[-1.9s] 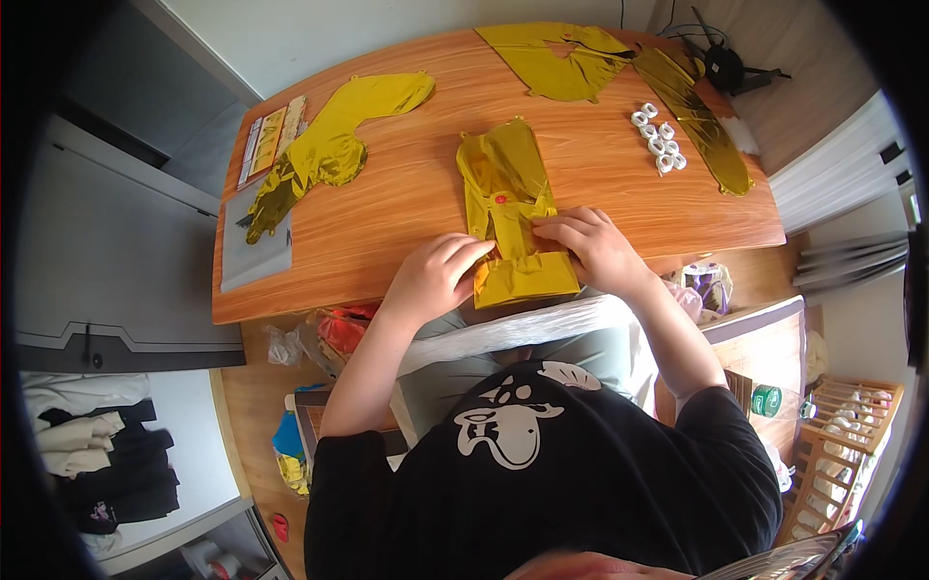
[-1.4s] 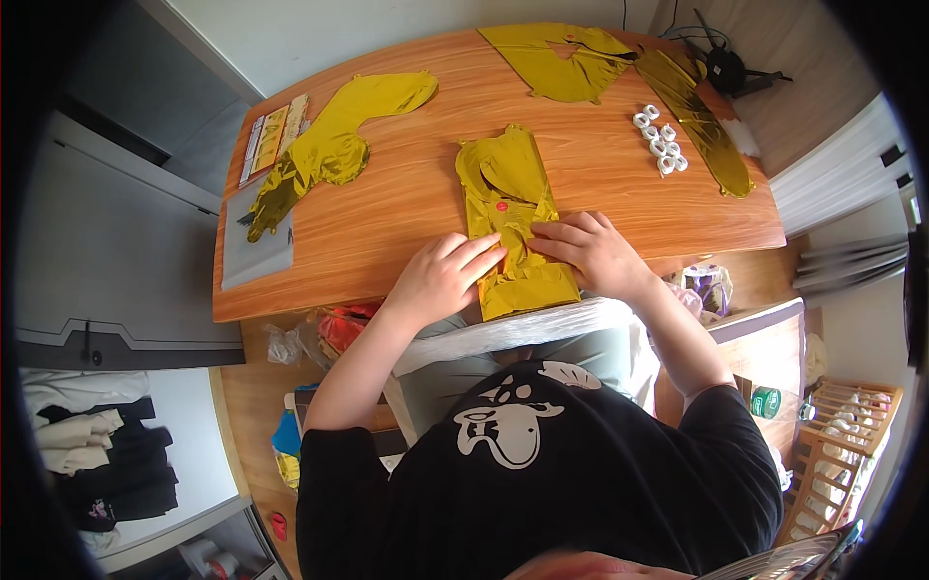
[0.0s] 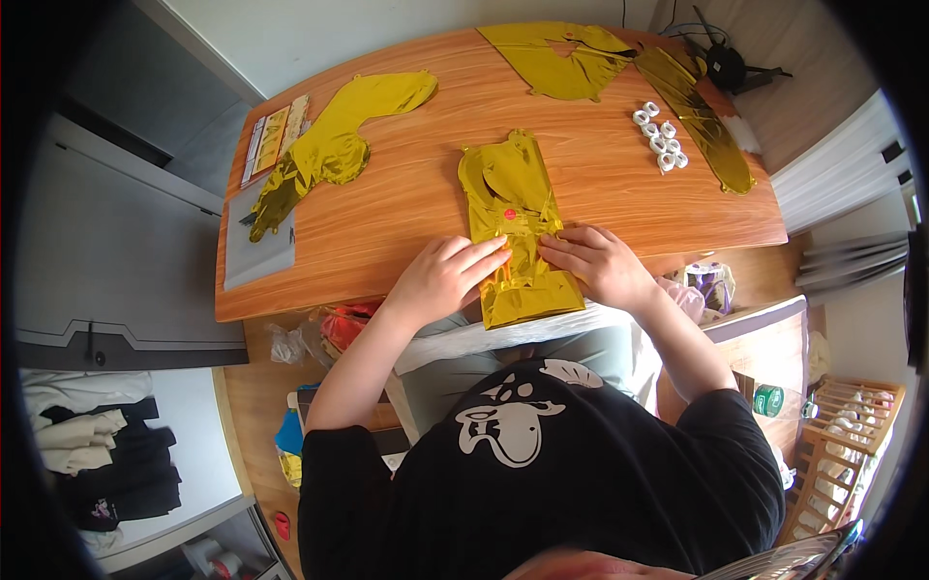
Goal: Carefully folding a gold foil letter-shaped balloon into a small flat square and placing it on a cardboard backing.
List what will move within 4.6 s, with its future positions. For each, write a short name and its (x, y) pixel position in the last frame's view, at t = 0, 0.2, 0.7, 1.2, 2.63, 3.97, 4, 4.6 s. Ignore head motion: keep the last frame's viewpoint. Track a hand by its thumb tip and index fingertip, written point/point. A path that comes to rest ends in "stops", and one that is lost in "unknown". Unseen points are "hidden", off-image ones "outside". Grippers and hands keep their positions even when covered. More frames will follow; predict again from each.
gold foil letter balloon: (518, 229) (518, 231) (517, 226) (512, 195) (511, 190) (511, 188) (512, 188) (502, 195)
left hand: (480, 282)/(508, 253) (484, 280)/(507, 254) (479, 278)/(508, 250) (491, 232)/(468, 180) (509, 213)/(526, 183) (511, 237)/(524, 183) (511, 237)/(523, 183) (482, 250)/(483, 172)
right hand: (564, 273)/(546, 247) (563, 271)/(544, 245) (565, 266)/(546, 245) (547, 218)/(565, 215) (537, 200)/(551, 193) (543, 206)/(544, 164) (537, 209)/(536, 164) (524, 225)/(519, 166)

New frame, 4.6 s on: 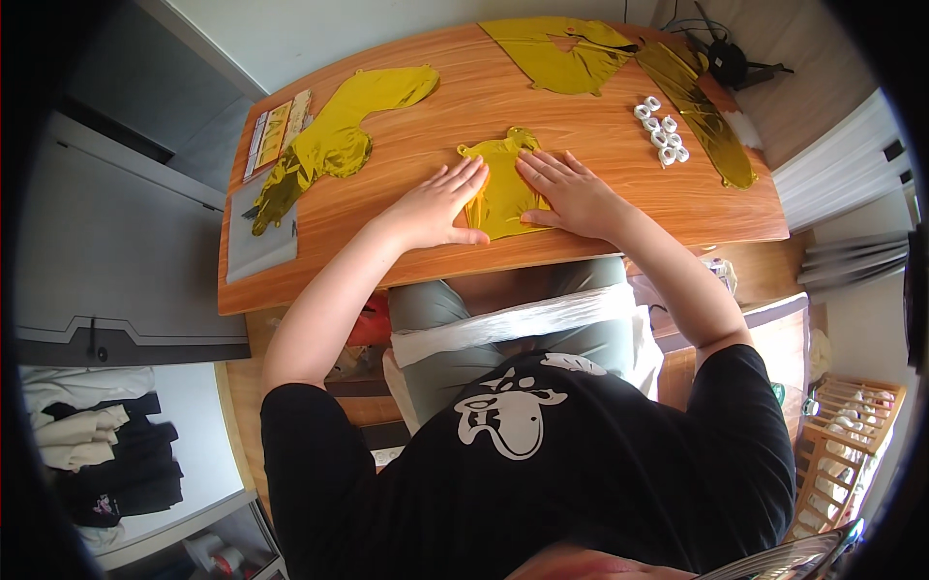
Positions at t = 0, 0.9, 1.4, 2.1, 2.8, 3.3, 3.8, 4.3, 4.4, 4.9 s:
left hand: (484, 243)/(485, 166) (564, 205)/(535, 142) (556, 194)/(529, 147) (547, 188)/(530, 148) (542, 179)/(521, 132) (472, 213)/(482, 184) (475, 229)/(476, 182) (454, 256)/(463, 233) (452, 261)/(464, 237) (452, 266)/(469, 235)
right hand: (525, 218)/(521, 160) (534, 210)/(521, 165) (583, 234)/(570, 218) (583, 240)/(566, 219) (553, 221)/(539, 163) (561, 225)/(534, 156) (482, 204)/(475, 162) (482, 213)/(473, 173) unknown

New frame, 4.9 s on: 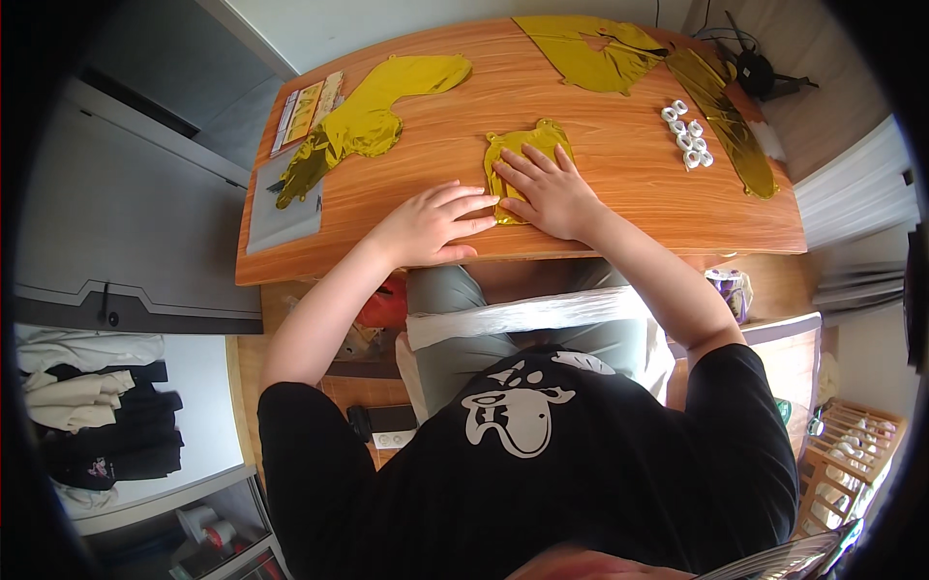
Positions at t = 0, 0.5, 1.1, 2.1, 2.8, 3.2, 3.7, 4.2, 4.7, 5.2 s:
gold foil letter balloon: (530, 174) (529, 174) (533, 173) (528, 166) (545, 215) (558, 218) (532, 215) (541, 213) (551, 214) (550, 211)
left hand: (474, 251)/(492, 221) (483, 256)/(499, 221) (516, 314)/(532, 274) (549, 259)/(569, 210) (529, 284)/(548, 254) (500, 250)/(514, 227) (484, 170)/(495, 133) (555, 190)/(563, 153) (560, 197)/(562, 158) unknown

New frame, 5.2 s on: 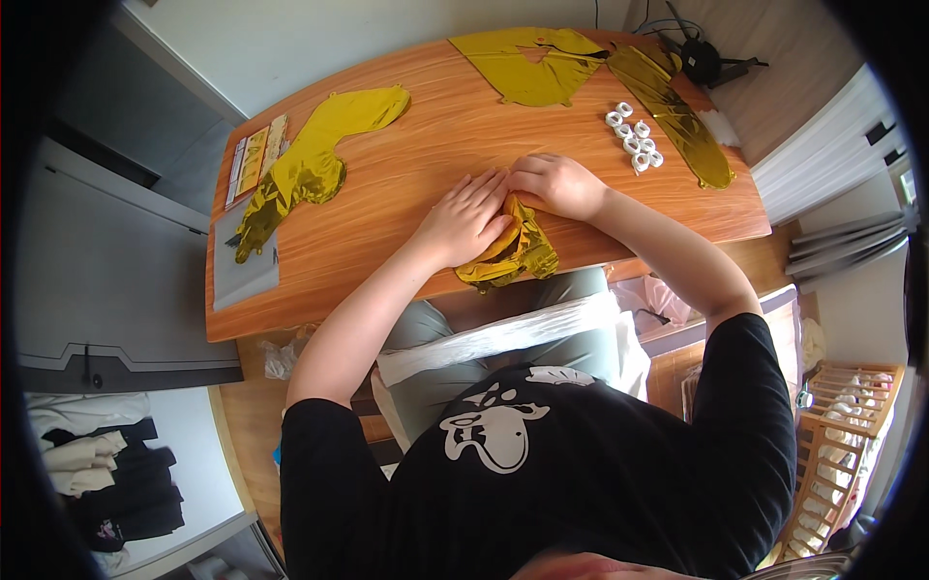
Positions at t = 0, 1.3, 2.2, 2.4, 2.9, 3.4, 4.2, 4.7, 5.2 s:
right hand: (523, 200)/(512, 187) (524, 200)/(519, 195) (524, 200)/(517, 193) (526, 202)/(519, 195) (536, 218)/(519, 205) (537, 217)/(516, 207) (546, 228)/(529, 217) (546, 238)/(533, 233) (546, 227)/(533, 218)

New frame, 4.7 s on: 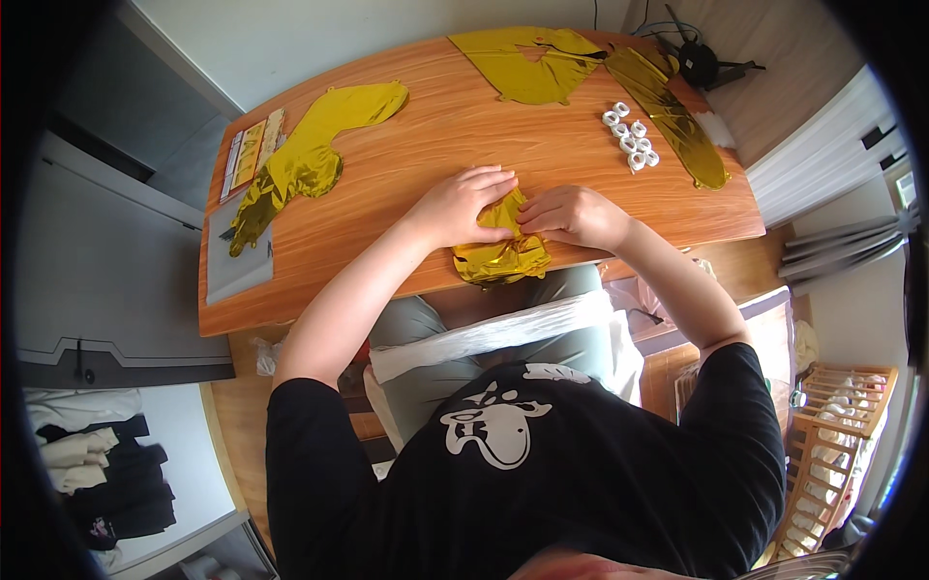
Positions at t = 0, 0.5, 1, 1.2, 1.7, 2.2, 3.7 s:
gold foil letter balloon: (495, 235) (495, 227) (494, 227) (493, 227) (497, 214) (493, 222) (497, 232)
left hand: (508, 234)/(514, 180) (508, 222)/(521, 168) (504, 237)/(521, 167) (500, 244)/(523, 167) (495, 218)/(513, 145) (492, 203)/(507, 171) (497, 220)/(514, 187)
right hand: (543, 235)/(529, 229) (542, 224)/(530, 215) (541, 227)/(530, 218) (537, 226)/(529, 216) (508, 204)/(513, 196) (501, 208)/(501, 190) (519, 259)/(530, 250)

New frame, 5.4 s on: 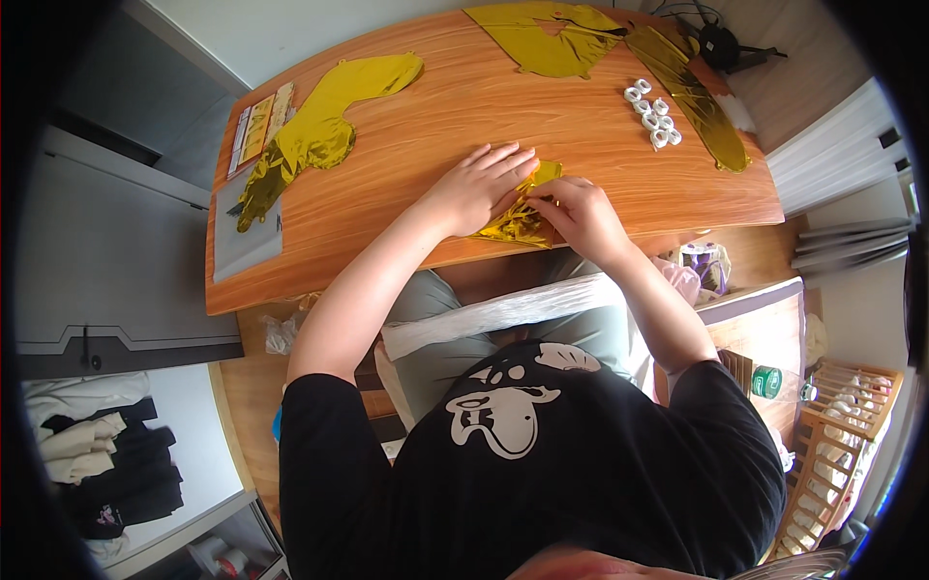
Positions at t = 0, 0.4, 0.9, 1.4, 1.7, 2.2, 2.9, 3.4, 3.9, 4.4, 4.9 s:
left hand: (517, 192)/(534, 161) (504, 186)/(531, 149) (470, 219)/(487, 157) (466, 236)/(483, 165) (464, 233)/(486, 162) (532, 267)/(515, 206) (493, 213)/(510, 193) (515, 235)/(535, 185) (506, 213)/(535, 175) (504, 169)/(507, 171) (501, 172)/(506, 172)
right hand: (539, 213)/(534, 202) (527, 194)/(527, 186) (522, 191)/(521, 183) (524, 193)/(522, 184) (522, 186)/(523, 176) (523, 188)/(527, 178) (513, 254)/(518, 218) (528, 227)/(533, 216) (523, 216)/(535, 213) (553, 194)/(561, 166) (546, 201)/(530, 184)

